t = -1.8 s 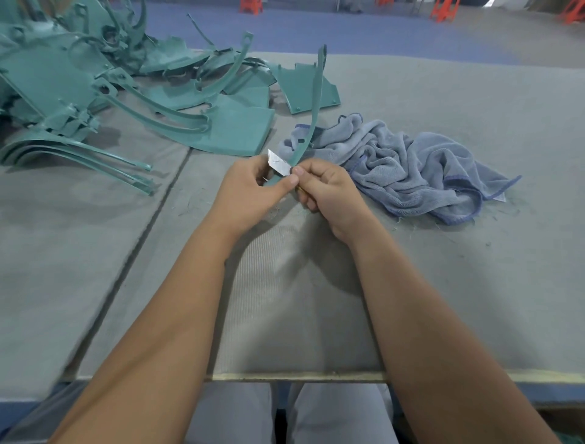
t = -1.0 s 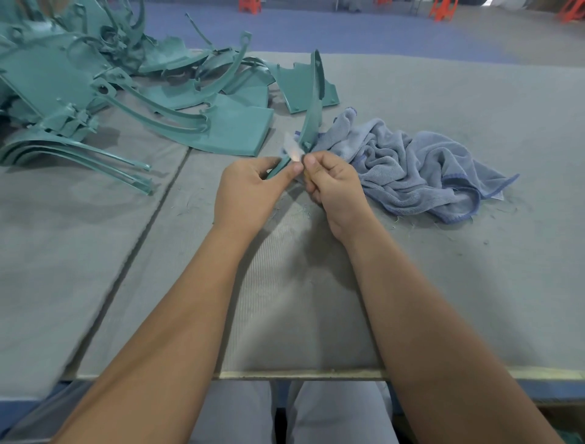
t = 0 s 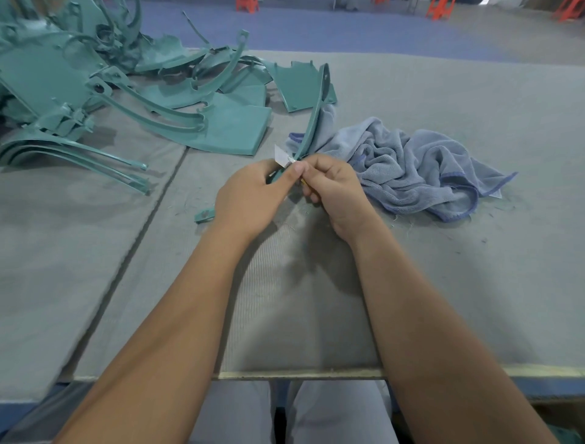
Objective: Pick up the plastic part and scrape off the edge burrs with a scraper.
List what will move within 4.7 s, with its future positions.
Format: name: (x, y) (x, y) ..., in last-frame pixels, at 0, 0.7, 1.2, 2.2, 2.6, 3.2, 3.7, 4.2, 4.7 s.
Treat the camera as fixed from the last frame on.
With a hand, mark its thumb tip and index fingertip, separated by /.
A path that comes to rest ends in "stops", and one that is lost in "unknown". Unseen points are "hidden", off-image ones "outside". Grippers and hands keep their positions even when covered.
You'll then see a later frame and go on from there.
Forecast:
teal plastic panel with curved arm: (309, 137) (310, 135) (309, 132) (310, 121) (310, 113) (316, 124) (317, 123) (315, 121) (310, 135)
yellow-handled scraper blade: (290, 161) (291, 159) (294, 155) (304, 150) (307, 138) (290, 154) (316, 158) (294, 152) (331, 131)
left hand: (298, 158)/(287, 181) (305, 154)/(295, 165) (306, 156)/(273, 189) (282, 159)/(282, 159) (277, 162)/(283, 155) (295, 159)/(304, 177) (291, 154)/(292, 181) (287, 156)/(290, 169) (292, 162)/(292, 186)
right hand: (301, 166)/(295, 176) (303, 162)/(297, 170) (308, 159)/(300, 163) (315, 146)/(306, 158) (314, 142)/(310, 152) (300, 154)/(293, 164) (312, 146)/(310, 161) (299, 154)/(295, 166) (321, 133)/(323, 139)

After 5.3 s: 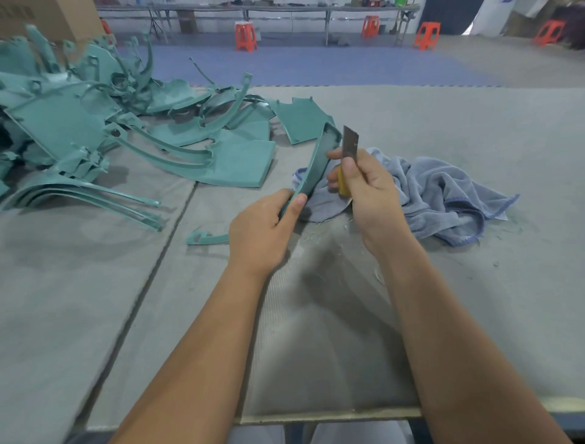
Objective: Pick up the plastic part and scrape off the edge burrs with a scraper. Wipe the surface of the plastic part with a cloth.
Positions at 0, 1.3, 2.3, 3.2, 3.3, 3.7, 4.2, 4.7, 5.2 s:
teal plastic panel with curved arm: (316, 166) (318, 157) (315, 162) (281, 169) (284, 171) (285, 168) (287, 170) (302, 178) (303, 184)
yellow-handled scraper blade: (348, 157) (302, 183) hidden hidden hidden hidden hidden hidden hidden
blue-grey cloth: (422, 195) (422, 195) (422, 195) (379, 198) (373, 218) (372, 209) (373, 207) (368, 215) (374, 207)
left hand: (299, 194)/(284, 222) (297, 193)/(292, 221) (292, 191)/(283, 220) (266, 192)/(263, 204) (269, 195)/(268, 194) (270, 193)/(269, 196) (273, 196)/(272, 189) (287, 193)/(284, 193) (270, 201)/(276, 189)
right hand: (346, 159)/(329, 157) (308, 165)/(316, 207) (337, 184)/(329, 220) (377, 185)/(365, 171) (374, 207)/(344, 186) (432, 209)/(428, 206) (467, 160)/(465, 156) (394, 193)/(418, 177) (443, 166)/(433, 173)

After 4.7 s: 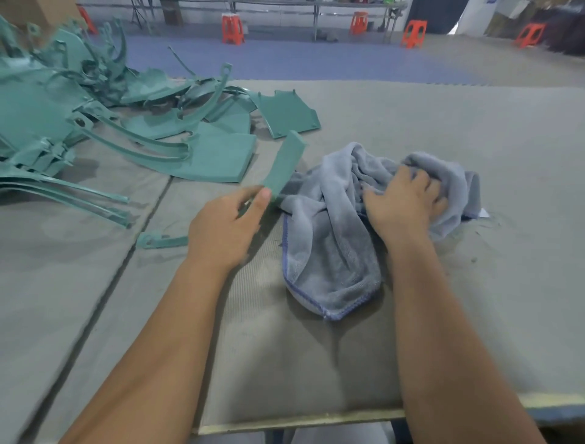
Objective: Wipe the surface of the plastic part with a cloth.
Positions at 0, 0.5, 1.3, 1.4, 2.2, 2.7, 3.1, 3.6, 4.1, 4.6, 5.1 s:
teal plastic panel with curved arm: (280, 172) (282, 179) (277, 172) (281, 172) (255, 213) (281, 194) (296, 193) (249, 206) (274, 217) stops
blue-grey cloth: (347, 211) (352, 202) (349, 210) (349, 211) (357, 186) (341, 209) (349, 202) (350, 185) (355, 187) stops
left hand: (263, 188)/(262, 188) (247, 196)/(255, 184) (241, 193)/(244, 201) (241, 194)/(244, 202) (264, 194)/(265, 190) (230, 200)/(222, 221) (257, 189)/(258, 186) (266, 211)/(273, 197) stops
right hand: (375, 188)/(400, 172) (423, 161)/(413, 168) (368, 186)/(391, 175) (398, 167)/(405, 175) (281, 204)/(285, 185) (378, 150)/(368, 174) (404, 135)/(419, 119) (285, 211)/(279, 212) (286, 202)/(282, 200) (269, 187)/(277, 174) (275, 179)/(281, 191)

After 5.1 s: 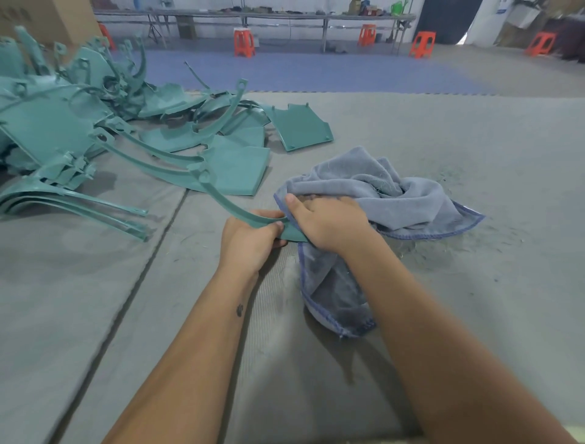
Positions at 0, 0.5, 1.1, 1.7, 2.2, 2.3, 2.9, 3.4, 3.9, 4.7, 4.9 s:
teal plastic panel with curved arm: (292, 232) (290, 231) (306, 220) (289, 209) (272, 228) (277, 230) (266, 210) (264, 262) (262, 265) (263, 265) (261, 269)
blue-grey cloth: (375, 201) (374, 203) (379, 187) (360, 236) (387, 208) (388, 206) (361, 233) (368, 210) stops
left hand: (276, 226)/(286, 212) (277, 225)/(291, 214) (277, 220)/(285, 214) (218, 188)/(236, 180) (212, 180)/(252, 194) (225, 182)/(264, 197) (221, 190)/(242, 193) (245, 188)/(283, 195) (256, 192)/(286, 197) (260, 202)/(270, 209) (257, 200)/(270, 206)
right hand: (290, 193)/(295, 204) (290, 194)/(297, 213) (337, 204)/(343, 187) (381, 153)/(372, 153) (302, 209)/(302, 189) (312, 208)/(309, 198) (392, 161)/(392, 178) (268, 234)/(270, 231) (264, 197)/(259, 199) (268, 209)/(257, 212) (259, 211)/(250, 212)

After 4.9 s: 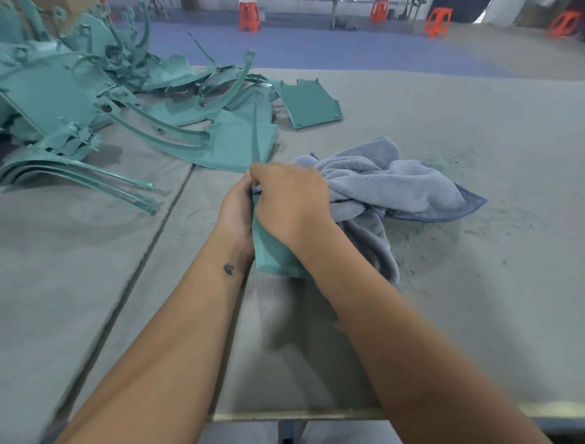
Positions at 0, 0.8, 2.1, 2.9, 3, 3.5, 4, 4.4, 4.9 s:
teal plastic panel with curved arm: (269, 245) (273, 236) (269, 210) (275, 164) (273, 159) (269, 152) (260, 152) (270, 153) (279, 148)
blue-grey cloth: (375, 190) (380, 190) (390, 190) (358, 197) (340, 201) (388, 191) (383, 191) (396, 195) (387, 191)
left hand: (265, 176)/(279, 181) (244, 167)/(267, 174) (194, 153)/(231, 150) (259, 165)/(262, 154) (259, 165)/(270, 157) (253, 161)/(290, 157) (244, 161)/(264, 151) (254, 161)/(279, 154) (278, 165)/(292, 159)
right hand: (268, 187)/(259, 187) (287, 209)/(300, 217) (296, 189)/(308, 181) (386, 140)/(376, 151) (343, 137)/(324, 140) (306, 184)/(320, 205) (320, 200)/(301, 176) (322, 169)/(332, 157) (302, 175)/(310, 189)

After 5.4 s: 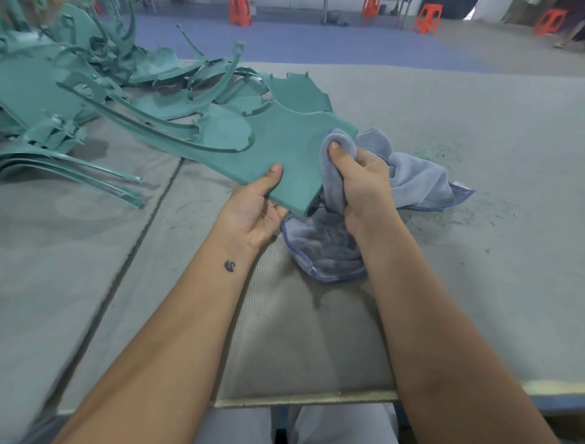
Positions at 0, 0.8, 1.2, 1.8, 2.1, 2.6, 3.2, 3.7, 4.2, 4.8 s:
teal plastic panel with curved arm: (283, 154) (283, 135) (253, 128) (279, 132) (278, 136) (279, 156) (283, 173) (290, 157) (265, 128) (281, 158)
blue-grey cloth: (395, 183) (385, 181) (346, 187) (375, 184) (380, 184) (388, 185) (387, 184) (389, 184) (372, 181) (347, 194)
left hand: (283, 168)/(288, 158) (248, 137)/(279, 150) (232, 146)/(241, 138) (266, 157)/(263, 146) (262, 153)/(257, 143) (260, 165)/(259, 151) (266, 180)/(273, 163) (243, 155)/(257, 153) (258, 159)/(262, 146) (270, 178)/(277, 164)
right hand: (330, 145)/(322, 156) (296, 175)/(302, 162) (372, 142)/(360, 133) (297, 170)/(305, 179) (311, 152)/(313, 165) (322, 150)/(314, 154) (317, 148)/(310, 172) (337, 139)/(322, 157) (291, 178)/(307, 182) (362, 141)/(349, 150)

